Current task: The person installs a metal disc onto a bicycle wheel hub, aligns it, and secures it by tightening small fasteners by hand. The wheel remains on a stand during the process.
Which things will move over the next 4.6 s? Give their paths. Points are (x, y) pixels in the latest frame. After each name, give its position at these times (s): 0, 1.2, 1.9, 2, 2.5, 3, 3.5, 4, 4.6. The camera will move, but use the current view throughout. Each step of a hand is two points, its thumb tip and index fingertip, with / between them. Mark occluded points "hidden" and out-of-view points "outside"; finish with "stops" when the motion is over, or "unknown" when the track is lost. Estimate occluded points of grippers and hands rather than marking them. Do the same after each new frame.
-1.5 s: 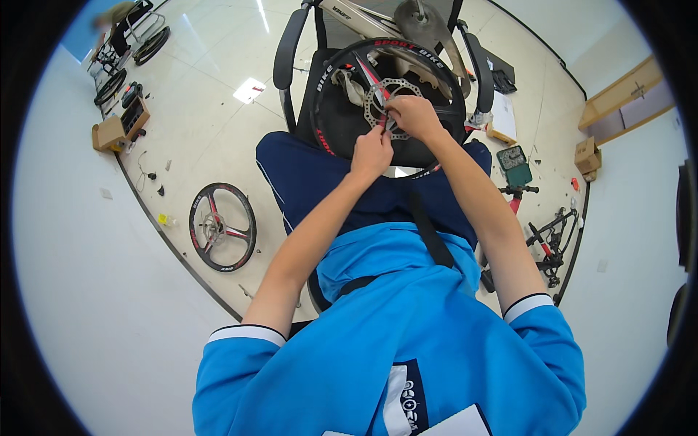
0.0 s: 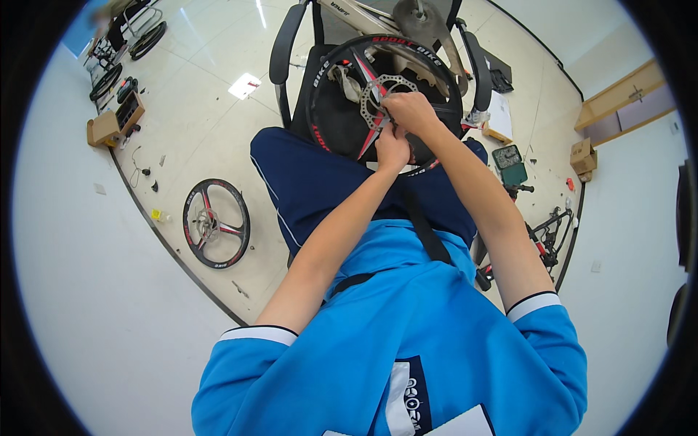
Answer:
thin black hex key: (387, 117) (371, 113) (369, 130) (371, 137) (372, 144) (388, 149) stops
small rotor bolt: hidden hidden hidden hidden (425, 117) (431, 119) (396, 118) (390, 114) (392, 112)
left hand: (403, 124)/(404, 133) (370, 125)/(366, 124) (372, 138)/(362, 143) (372, 145)/(363, 153) (375, 151)/(367, 161) (392, 164)/(386, 175) stops
right hand: (394, 112)/(391, 108) (411, 116)/(414, 114) (417, 118)/(422, 116) (419, 119)/(425, 118) (421, 119)/(424, 117) (430, 121)/(430, 119) (398, 120)/(399, 115) (392, 118)/(392, 113) (394, 116)/(394, 111)

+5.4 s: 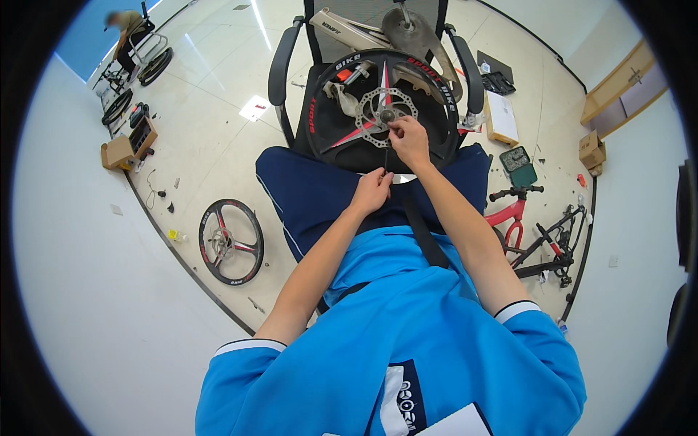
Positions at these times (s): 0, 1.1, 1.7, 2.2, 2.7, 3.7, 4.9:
thin black hex key: (386, 159) (386, 159) (385, 159) (385, 159) (385, 160) (391, 137) (390, 127)
left hand: (392, 174)/(387, 184) (391, 175)/(387, 185) (391, 175)/(386, 185) (391, 175)/(387, 185) (392, 175)/(386, 186) (393, 145)/(390, 141) (389, 129)/(391, 125)

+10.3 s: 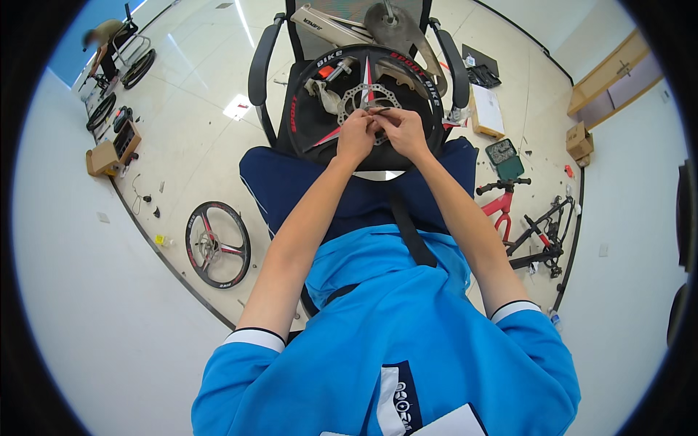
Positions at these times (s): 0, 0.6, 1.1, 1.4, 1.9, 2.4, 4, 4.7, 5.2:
right hand: (376, 118)/(372, 113) (377, 119)/(374, 113) (376, 115)/(372, 111) (375, 119)/(377, 117) (381, 117)/(389, 121) (385, 114)/(390, 117) (374, 116)/(376, 114) (375, 115)/(377, 112) (386, 129)/(386, 126)

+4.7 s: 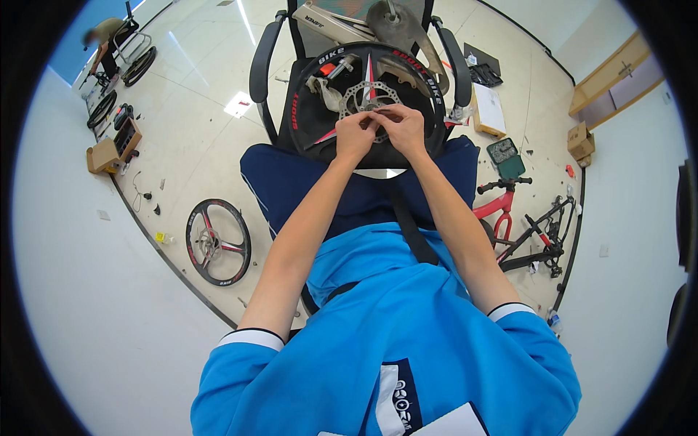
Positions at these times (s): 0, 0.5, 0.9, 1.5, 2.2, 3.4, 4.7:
thin black hex key: (373, 113) (378, 122) (379, 121) (379, 120) (370, 124) (341, 133) (344, 150)
left hand: (376, 120)/(373, 115) (371, 124)/(369, 117) (374, 121)/(373, 117) (377, 123)/(374, 120) (371, 127)/(371, 123) (346, 136)/(349, 132) (348, 138)/(355, 139)
right hand: (376, 113)/(378, 110) (387, 128)/(387, 125) (385, 123)/(384, 120) (388, 121)/(390, 116) (380, 154)/(385, 161) (342, 149)/(348, 139) (332, 135)/(335, 129)

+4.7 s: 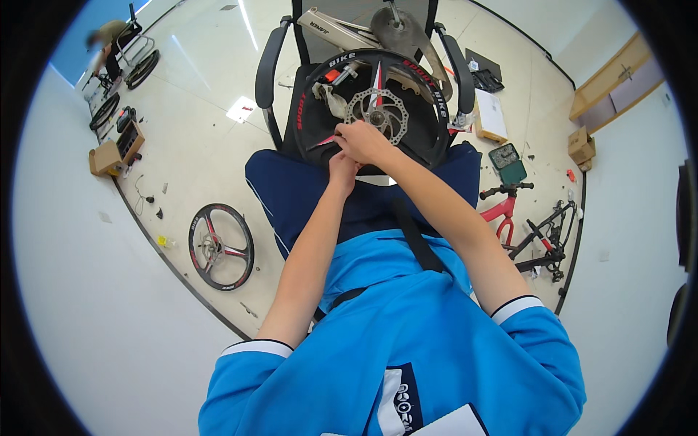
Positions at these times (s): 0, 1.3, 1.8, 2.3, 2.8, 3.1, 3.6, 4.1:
thin black hex key: (349, 156) (349, 160) (351, 160) (351, 162) (355, 162) (358, 155) (369, 137) (368, 130)
small rotor bolt: hidden hidden hidden hidden hidden (412, 141) (375, 129) (372, 127)
left hand: (353, 144)/(360, 145) (341, 151)/(351, 155) (344, 151)/(354, 157) (345, 156)/(354, 161) (347, 156)/(358, 161) (357, 150)/(364, 157) (370, 139)/(367, 137) (370, 132)/(367, 131)
right hand: (337, 141)/(340, 136) (343, 86)/(351, 91) (407, 129)/(407, 137) (404, 129)/(415, 129) (407, 133)/(412, 133) (410, 139)/(415, 139) (377, 130)/(381, 125) (376, 128)/(379, 122)

